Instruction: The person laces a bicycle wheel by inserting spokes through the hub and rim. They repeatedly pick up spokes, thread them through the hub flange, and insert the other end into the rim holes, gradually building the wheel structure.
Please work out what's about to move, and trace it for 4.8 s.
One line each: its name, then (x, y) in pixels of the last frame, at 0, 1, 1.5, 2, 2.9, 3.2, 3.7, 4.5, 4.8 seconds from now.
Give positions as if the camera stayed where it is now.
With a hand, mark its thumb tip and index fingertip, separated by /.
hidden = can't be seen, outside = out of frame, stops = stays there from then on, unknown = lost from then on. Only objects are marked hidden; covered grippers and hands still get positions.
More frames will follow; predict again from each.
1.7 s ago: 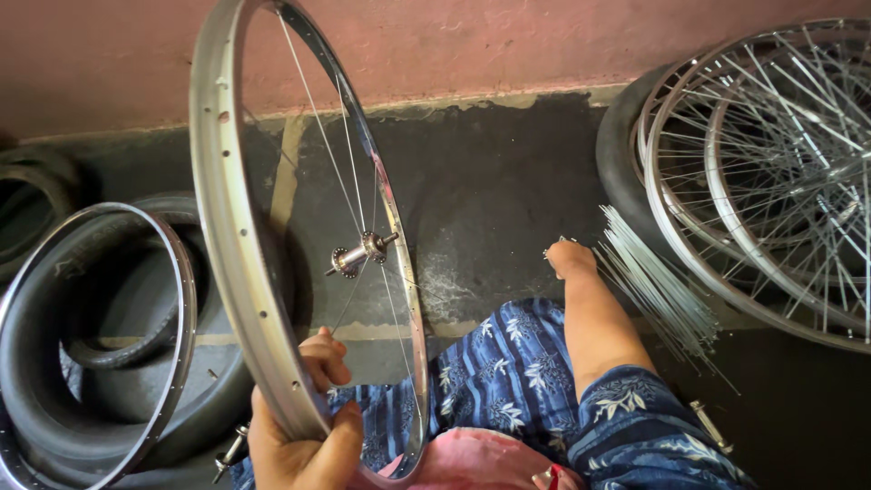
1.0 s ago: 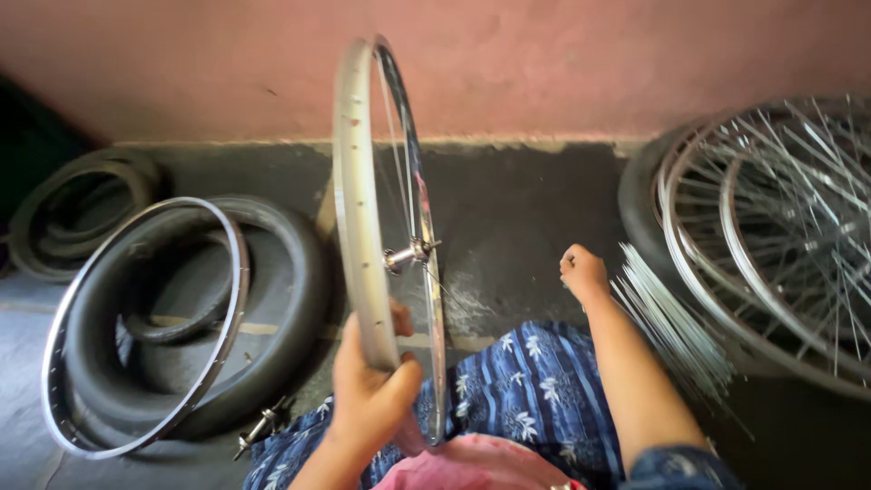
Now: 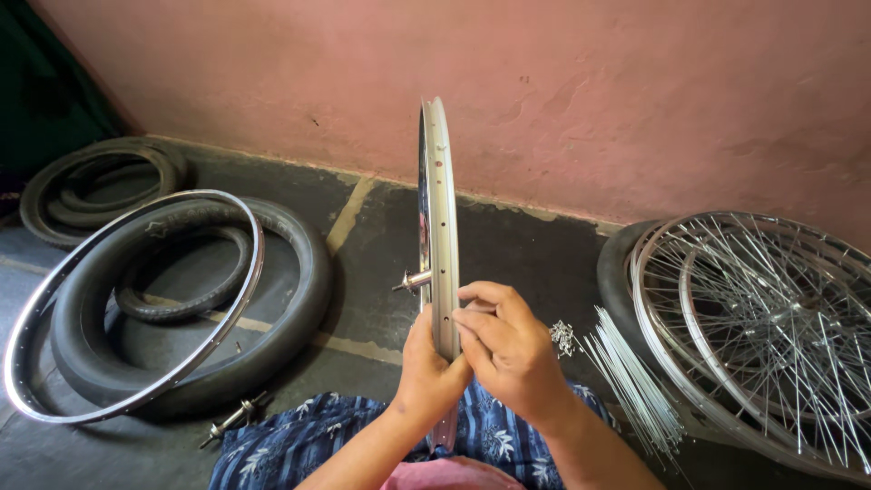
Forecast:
small metal spoke nipple: (452, 316) (447, 330) (448, 337) (448, 337) hidden hidden hidden hidden hidden
left hand: (471, 342)/(459, 309) (479, 343)/(466, 324) (472, 349)/(464, 332) (470, 359)/(461, 338) (469, 357)/(460, 330) (466, 355)/(457, 329) (467, 361)/(446, 318) (457, 371)/(421, 313) (420, 395)/(407, 330)
right hand: (461, 329)/(458, 313) (458, 335)/(455, 323) (453, 338)/(458, 330) (457, 347)/(458, 329) (450, 350)/(451, 335) (446, 349)/(447, 338) (445, 358)/(447, 340) (434, 362)/(442, 352) (461, 295)/(462, 286)

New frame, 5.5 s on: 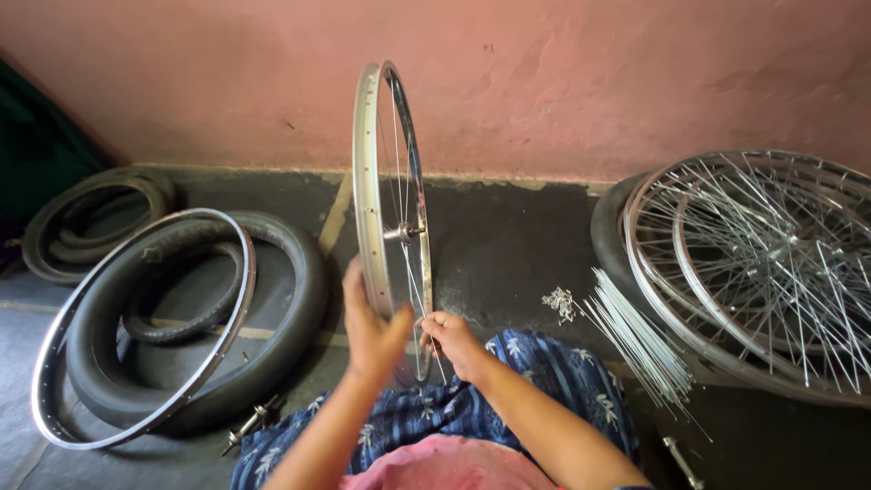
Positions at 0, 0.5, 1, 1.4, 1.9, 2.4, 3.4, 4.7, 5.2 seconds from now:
partly laced silver bicycle wheel: (395, 229) (402, 253) (414, 265) (413, 266) (413, 266) (415, 268) (367, 239) (434, 261) (428, 264)
small metal spoke nipple: hidden hidden hidden hidden hidden hidden hidden (470, 305) (431, 306)
left hand: (402, 306)/(364, 258) (419, 302)/(412, 256) (436, 332)/(420, 314) (431, 330)/(419, 313) (435, 335)/(423, 320) (426, 343)/(409, 304) (322, 307)/(317, 291) (453, 334)/(446, 306) (454, 331)/(448, 290)
right hand: (423, 320)/(417, 325) (456, 306)/(449, 311) (443, 293)/(437, 304) (433, 279)/(424, 292) (428, 285)/(421, 292) (419, 290)/(408, 298) (560, 340)/(571, 341) (483, 314)/(480, 304) (440, 307)/(434, 299)

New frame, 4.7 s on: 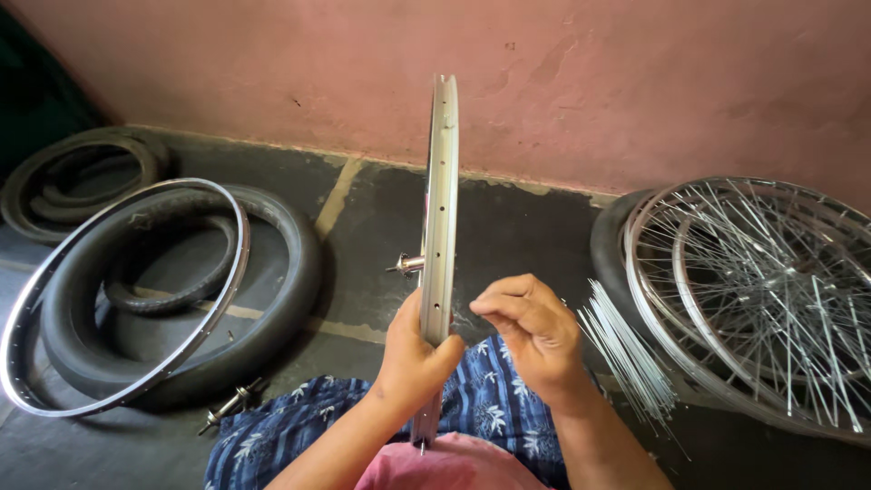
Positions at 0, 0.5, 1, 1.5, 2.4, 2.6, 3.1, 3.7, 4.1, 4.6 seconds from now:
small metal spoke nipple: (472, 308) (433, 305) (431, 309) (429, 308) (437, 322) (438, 325) hidden hidden hidden hidden
right hand: (485, 318)/(483, 308) (442, 307)/(437, 298) (439, 311)/(434, 301) (439, 320)/(437, 307) (431, 344)/(430, 318) (421, 331)/(443, 316) (423, 332)/(441, 321) (431, 342)/(433, 321) (437, 332)/(441, 325) (435, 341)/(433, 328)

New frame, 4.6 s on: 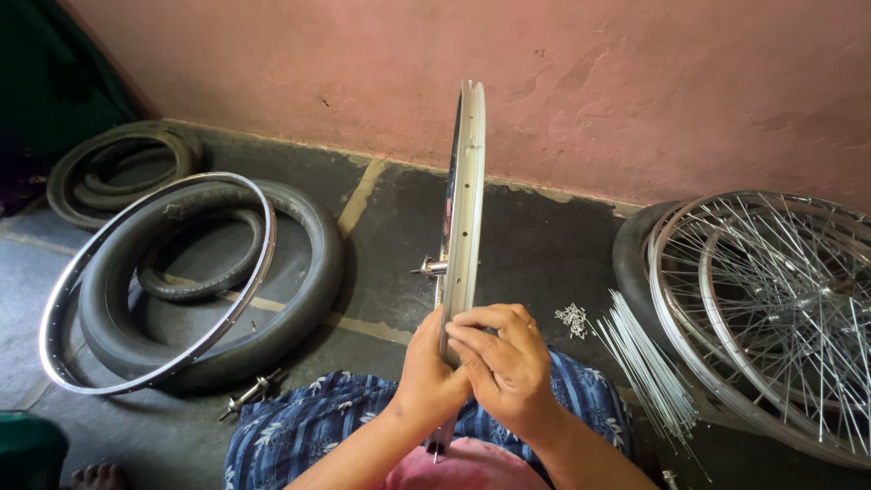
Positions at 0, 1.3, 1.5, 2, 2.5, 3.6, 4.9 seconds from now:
partly laced silver bicycle wheel: (457, 265) (421, 264) (415, 262) (404, 254) (373, 213) (444, 257) (434, 259)
left hand: (479, 347)/(473, 322) (413, 274)/(396, 250) (430, 279)/(429, 256) (418, 262)/(415, 260) (412, 215)/(405, 216) (430, 259)/(421, 260) (419, 272)/(419, 272)
right hand: (457, 341)/(456, 328) (412, 356)/(397, 334) (408, 365)/(390, 343) (407, 415)/(398, 398) (397, 381)/(398, 376) (539, 241)/(502, 214) (494, 309)/(471, 306)

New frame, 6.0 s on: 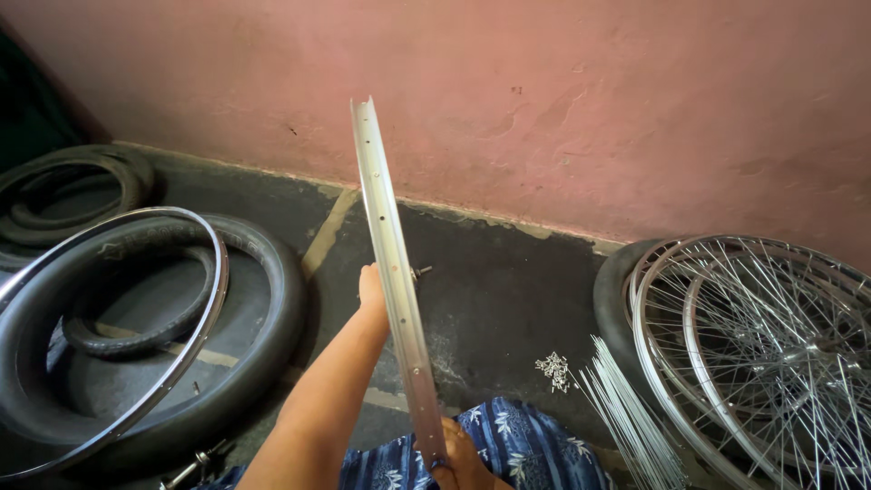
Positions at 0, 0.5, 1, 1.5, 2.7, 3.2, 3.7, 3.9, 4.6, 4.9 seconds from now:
partly laced silver bicycle wheel: (400, 283) (392, 279) (376, 279) (359, 276) (458, 308) (409, 276) (361, 281) (345, 266) (365, 285) (361, 289)
left hand: (401, 281)/(397, 283) (398, 267)/(399, 276) (398, 285)/(394, 286) (389, 281)/(384, 283) (428, 311)/(425, 314) (392, 278)/(384, 279) (376, 289)/(375, 288) (372, 273)/(366, 274) (388, 294)/(382, 293) (385, 293)/(379, 294)
right hand: (436, 464)/(420, 444) (392, 455)/(382, 431) (380, 430)/(368, 422) (394, 399)/(371, 387) (485, 230)/(446, 210) (376, 469)/(362, 432) (363, 484)/(352, 478) (361, 460)/(355, 451) (409, 411)/(394, 401) (583, 419)/(591, 398)

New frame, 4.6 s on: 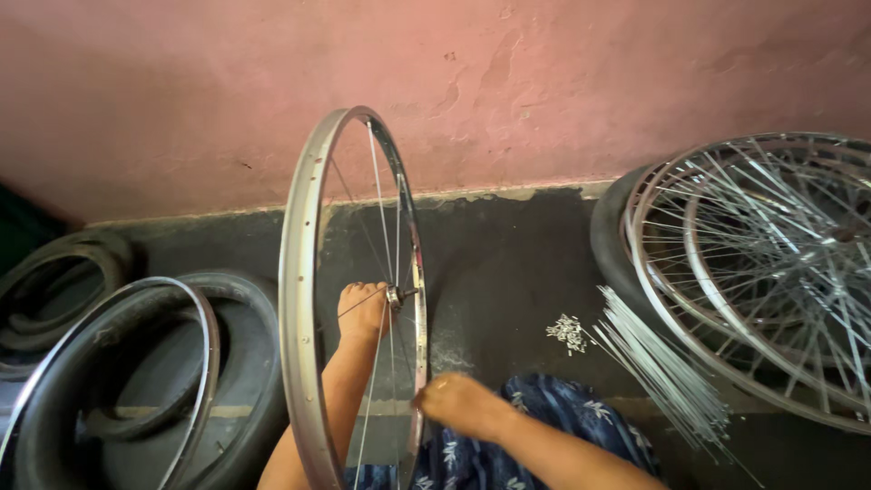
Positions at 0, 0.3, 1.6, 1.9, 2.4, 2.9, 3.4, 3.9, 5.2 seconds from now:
partly laced silver bicycle wheel: (359, 297) (359, 301) (365, 305) (366, 306) (351, 315) (350, 324) (349, 325) (360, 329) (340, 320)
thin steel spoke: hidden hidden (626, 344) (486, 339) (441, 363) (450, 352) (450, 352) (450, 352) hidden
left hand: (387, 298)/(381, 298) (383, 298)/(378, 300) (389, 298)/(382, 301) (388, 299)/(385, 301) (380, 309)/(377, 310) (376, 316)/(376, 318) (379, 321)/(379, 323) (379, 340)/(373, 312) (229, 419)/(240, 418)
right hand: (434, 410)/(417, 403) (612, 371)/(615, 347) (632, 337)/(633, 318) (450, 339)/(448, 330) (443, 338)/(449, 336) (440, 320)/(449, 301) (403, 323)/(394, 301) (408, 328)/(399, 314) (403, 313)/(394, 299)

